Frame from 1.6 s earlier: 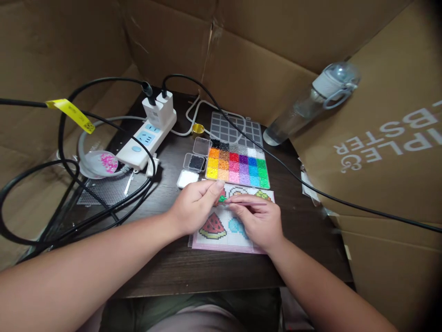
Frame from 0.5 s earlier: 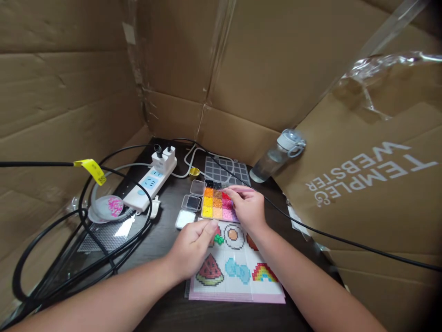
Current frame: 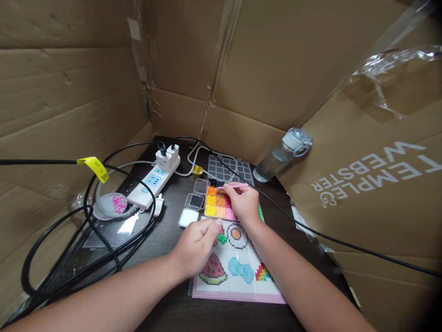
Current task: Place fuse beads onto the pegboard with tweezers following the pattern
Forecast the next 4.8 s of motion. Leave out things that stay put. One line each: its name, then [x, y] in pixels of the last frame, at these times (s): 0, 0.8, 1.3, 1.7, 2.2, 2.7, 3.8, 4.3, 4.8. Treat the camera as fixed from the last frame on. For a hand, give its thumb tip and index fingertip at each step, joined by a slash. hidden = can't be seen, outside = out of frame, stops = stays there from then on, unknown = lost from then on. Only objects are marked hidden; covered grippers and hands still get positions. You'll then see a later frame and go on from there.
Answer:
pink tweezers: [231, 188] [246, 205] [240, 238] [242, 237] [239, 237] [239, 239] [230, 187] [231, 186] [235, 205]
right hand: [224, 184]/[224, 187] [234, 205]/[231, 207] [231, 237]/[228, 238] [232, 236]/[229, 236] [230, 238]/[227, 237] [230, 239]/[226, 238] [224, 184]/[221, 186] [225, 182]/[223, 186] unknown

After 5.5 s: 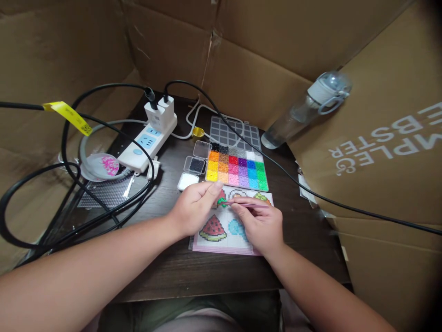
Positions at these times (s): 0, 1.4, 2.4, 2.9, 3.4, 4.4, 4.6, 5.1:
pink tweezers: [244, 205] [241, 203] [254, 165] [236, 150] [248, 153] [263, 201] [256, 203] [255, 202]
right hand: [234, 203]/[230, 202] [230, 202]/[228, 201] [240, 163]/[235, 165] [229, 146]/[227, 150] [241, 146]/[240, 153] [250, 200]/[247, 198] [245, 201]/[241, 199] [244, 201]/[239, 200]

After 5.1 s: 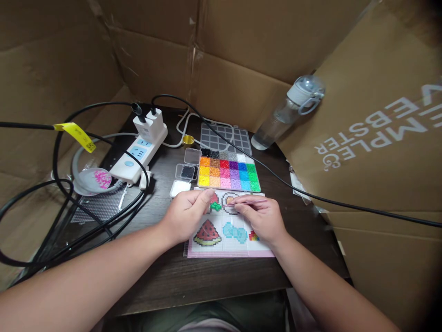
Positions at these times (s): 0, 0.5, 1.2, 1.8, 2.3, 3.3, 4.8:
pink tweezers: [245, 204] [245, 203] [255, 198] [278, 167] [279, 167] [242, 205] [280, 171]
right hand: [235, 204]/[231, 203] [234, 204]/[230, 202] [245, 197]/[240, 198] [271, 162]/[268, 165] [272, 162]/[268, 166] [231, 205]/[229, 205] [270, 166]/[269, 169]

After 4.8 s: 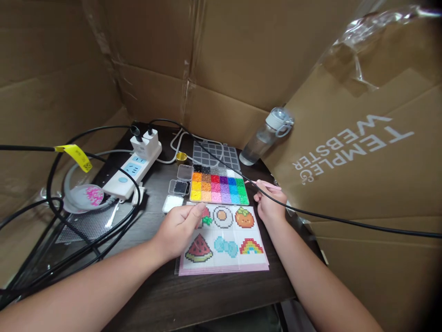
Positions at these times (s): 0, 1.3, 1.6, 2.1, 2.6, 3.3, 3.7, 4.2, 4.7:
pink tweezers: [264, 185] [232, 217] [233, 216] [233, 216] [233, 215] [255, 186] [261, 184] [265, 187] [230, 218]
right hand: [256, 181]/[256, 183] [222, 218]/[220, 218] [225, 217]/[221, 217] [224, 216]/[221, 217] [225, 216]/[221, 218] [249, 185]/[246, 185] [252, 179]/[251, 183] [254, 183]/[253, 187] [221, 219]/[218, 220]

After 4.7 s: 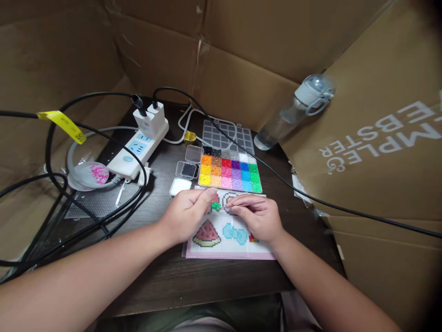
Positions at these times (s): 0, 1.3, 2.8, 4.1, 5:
pink tweezers: [242, 206] [244, 213] [266, 195] [265, 188] [240, 205]
right hand: [232, 206]/[228, 207] [231, 209]/[227, 208] [251, 190]/[248, 190] [260, 182]/[256, 183] [229, 205]/[226, 206]

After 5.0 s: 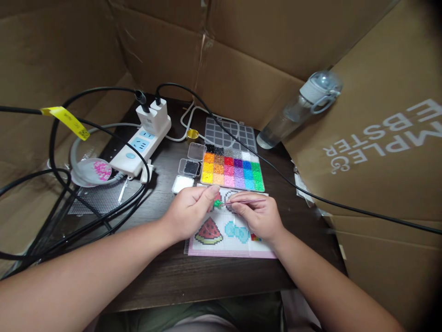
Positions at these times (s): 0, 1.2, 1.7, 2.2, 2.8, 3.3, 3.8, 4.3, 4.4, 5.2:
pink tweezers: [243, 203] [284, 168] [284, 169] [284, 170] [246, 201] [247, 197] [250, 195] [249, 203] stops
right hand: [232, 203]/[229, 204] [275, 162]/[273, 168] [276, 162]/[276, 166] [276, 162]/[275, 167] [236, 202]/[232, 203] [237, 197]/[233, 200] [239, 195]/[234, 199] [235, 200]/[232, 196] stops

